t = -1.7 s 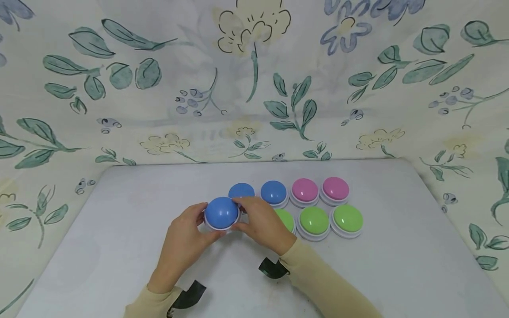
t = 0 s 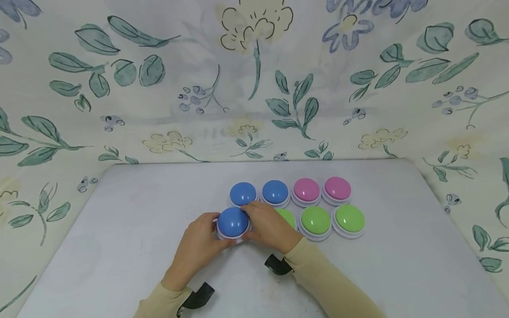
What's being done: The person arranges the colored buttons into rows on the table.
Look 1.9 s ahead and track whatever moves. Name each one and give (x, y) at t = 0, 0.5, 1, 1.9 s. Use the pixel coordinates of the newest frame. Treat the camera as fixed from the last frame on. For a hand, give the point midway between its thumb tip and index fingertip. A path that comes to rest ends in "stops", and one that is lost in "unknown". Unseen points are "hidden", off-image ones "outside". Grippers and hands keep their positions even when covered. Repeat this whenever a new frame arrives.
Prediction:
blue dome button with white base: (233, 223) (236, 226) (239, 227) (244, 228)
left hand: (215, 227) (219, 230) (221, 231) (226, 231)
right hand: (229, 220) (230, 222) (234, 222) (240, 221)

